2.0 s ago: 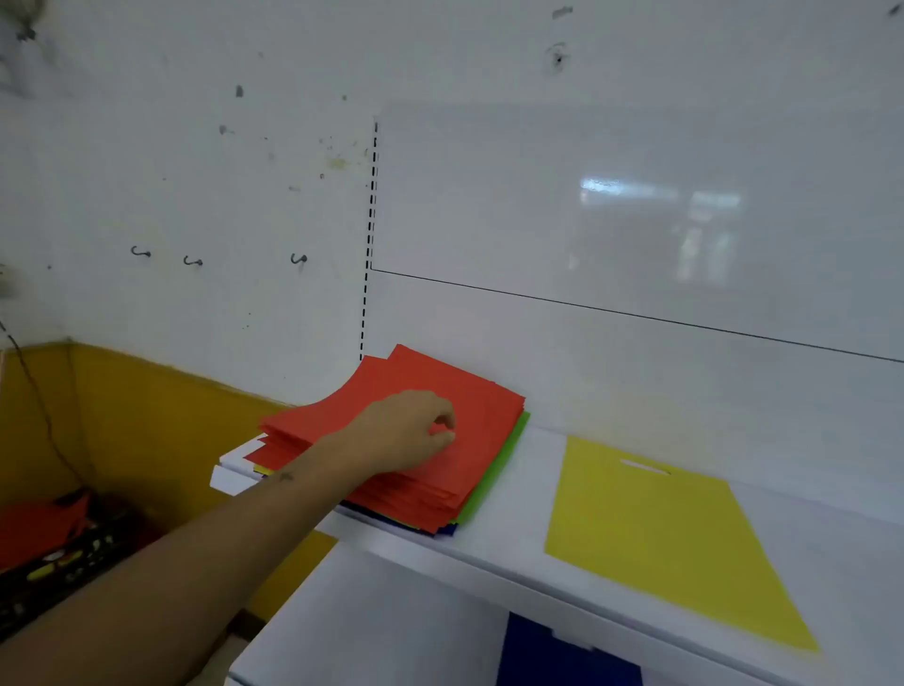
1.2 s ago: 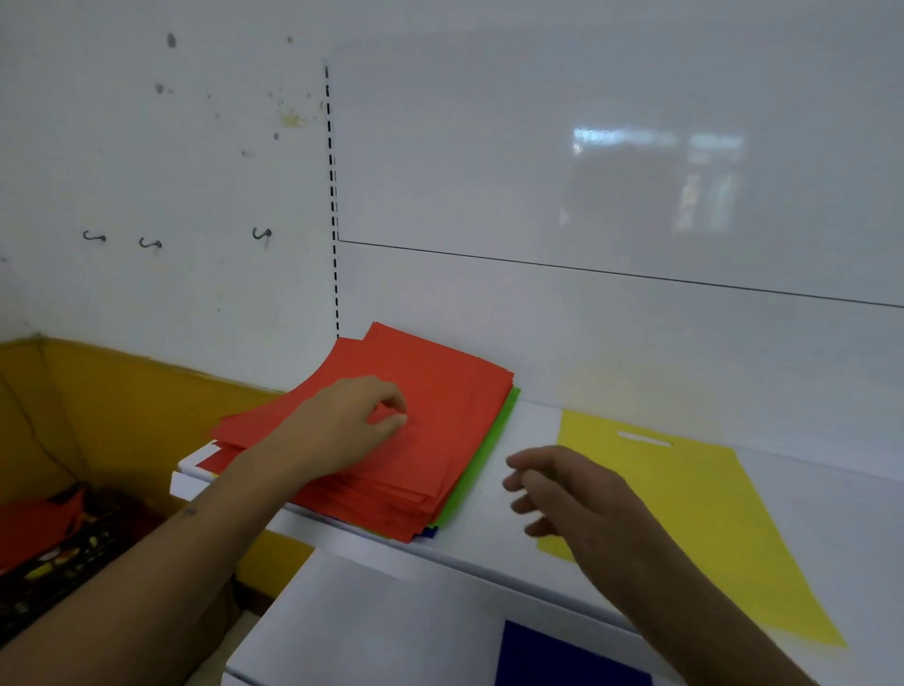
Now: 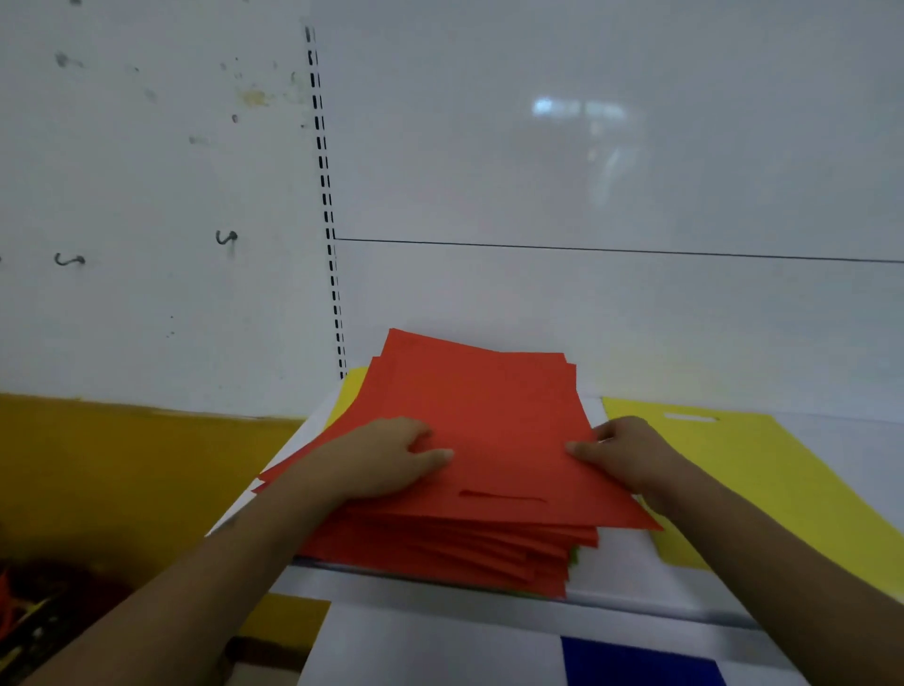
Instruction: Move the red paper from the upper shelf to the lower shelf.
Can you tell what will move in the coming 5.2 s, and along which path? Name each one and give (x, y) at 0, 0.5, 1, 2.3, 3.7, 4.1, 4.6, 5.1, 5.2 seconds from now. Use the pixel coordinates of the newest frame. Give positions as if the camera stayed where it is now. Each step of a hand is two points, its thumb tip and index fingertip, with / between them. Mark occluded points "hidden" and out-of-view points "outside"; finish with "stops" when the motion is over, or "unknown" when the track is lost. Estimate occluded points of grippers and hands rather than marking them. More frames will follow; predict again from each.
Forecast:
red paper bag with handle slot: (487, 436) (494, 438) (495, 433) (514, 453) outside outside outside outside outside
left hand: (448, 443)/(432, 424) (397, 397)/(399, 395) (431, 396)/(427, 382) (444, 399)/(452, 335) outside outside outside outside outside
right hand: (564, 449)/(585, 458) (595, 452)/(597, 461) (578, 436)/(582, 451) (599, 451)/(616, 391) unknown

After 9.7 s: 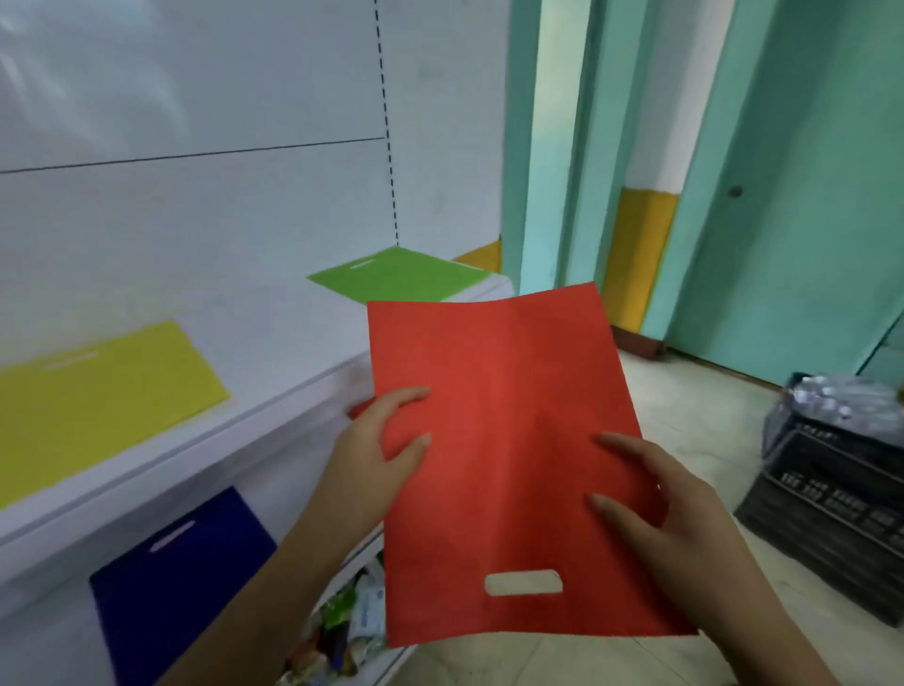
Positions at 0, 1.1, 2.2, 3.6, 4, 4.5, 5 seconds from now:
red paper bag with handle slot: (508, 460) (412, 449) (426, 429) stops
left hand: (436, 434)/(440, 390) (422, 435)/(398, 430) (160, 665)/(133, 623) outside outside outside outside
right hand: (590, 500)/(595, 432) (470, 402)/(458, 398) (285, 523)/(244, 515) outside outside outside outside

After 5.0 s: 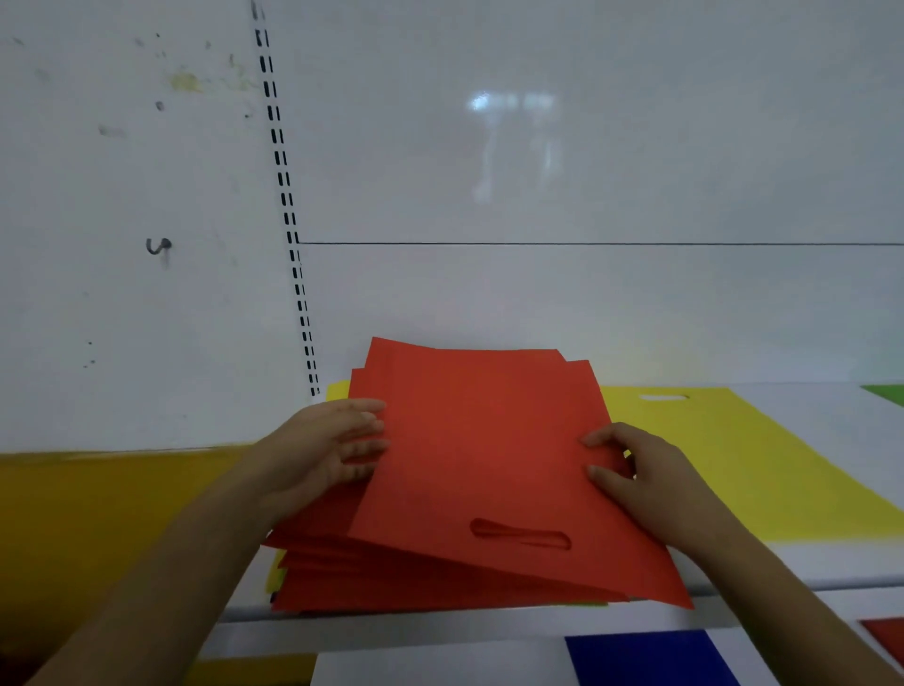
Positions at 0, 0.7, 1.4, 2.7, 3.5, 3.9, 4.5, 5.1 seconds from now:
few red paper bags: (494, 460) (474, 475) (472, 473) (512, 473) outside hidden outside outside
left hand: (377, 419)/(391, 408) (383, 435)/(373, 402) (386, 432)/(369, 386) (431, 410)/(431, 362) outside outside outside outside
right hand: (589, 469)/(582, 445) (566, 458)/(548, 433) (562, 451)/(556, 434) (623, 477)/(613, 408) outside unknown

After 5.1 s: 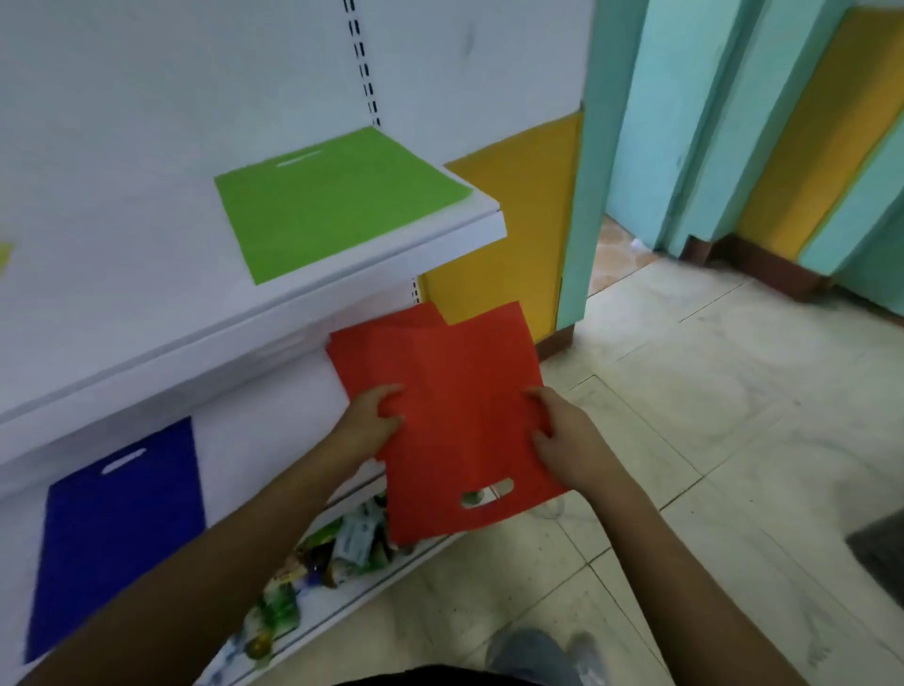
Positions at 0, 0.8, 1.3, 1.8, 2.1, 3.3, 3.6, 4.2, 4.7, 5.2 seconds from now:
few red paper bags: (459, 417) (399, 391) (402, 407) (405, 401) (402, 382) stops
left hand: (404, 414)/(407, 384) (374, 388)/(362, 374) (381, 409)/(374, 387) (381, 397)/(364, 380) (368, 416)/(356, 396) unknown
right hand: (541, 431)/(526, 388) (464, 364)/(453, 341) (470, 360)/(458, 348) (469, 360)/(466, 344) (427, 376)/(414, 362) outside outside outside outside outside

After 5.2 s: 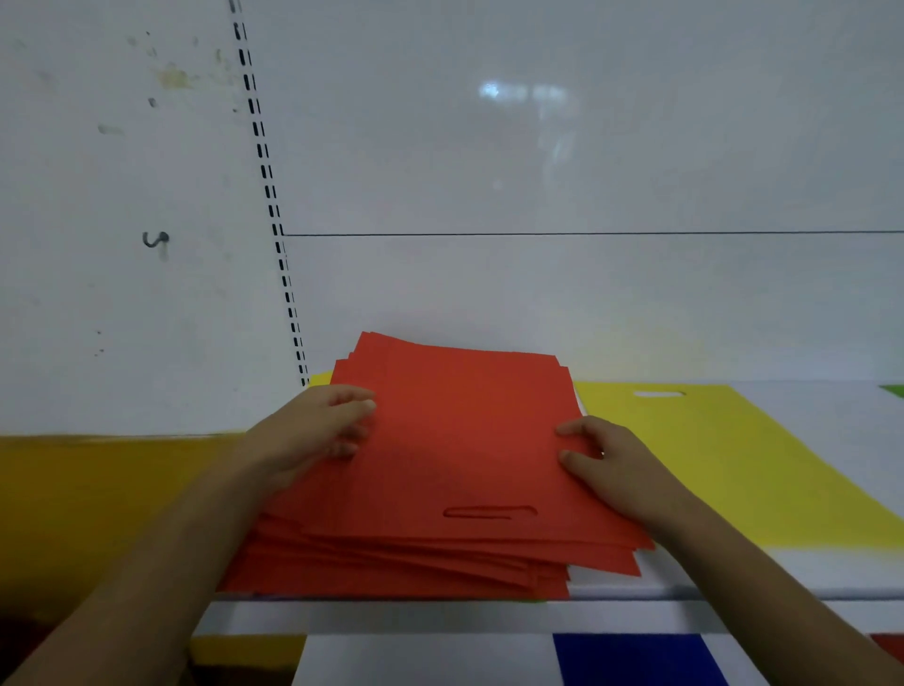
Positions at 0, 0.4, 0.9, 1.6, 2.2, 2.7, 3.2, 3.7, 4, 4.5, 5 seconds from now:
bunch of red paper bags: (473, 446) (459, 445) (458, 444) (463, 453) (448, 454) (459, 451) (466, 453) (456, 445) (456, 422) (455, 454) (579, 470)
left hand: (375, 403)/(383, 396) (370, 422)/(368, 404) (338, 384)/(352, 399) (333, 413)/(327, 394) (349, 390)/(343, 378) (359, 397)/(364, 383) (372, 397)/(375, 377) (385, 404)/(403, 362) (379, 389)/(388, 347) (377, 384)/(395, 339) (501, 369)/(531, 309)
right hand: (559, 454)/(554, 430) (549, 450)/(535, 418) (545, 450)/(541, 422) (562, 451)/(554, 428) (541, 449)/(535, 430) (550, 447)/(544, 426) (557, 452)/(549, 426) (559, 437)/(550, 415) (559, 450)/(550, 422) (553, 455)/(541, 410) (728, 515)/(722, 447)

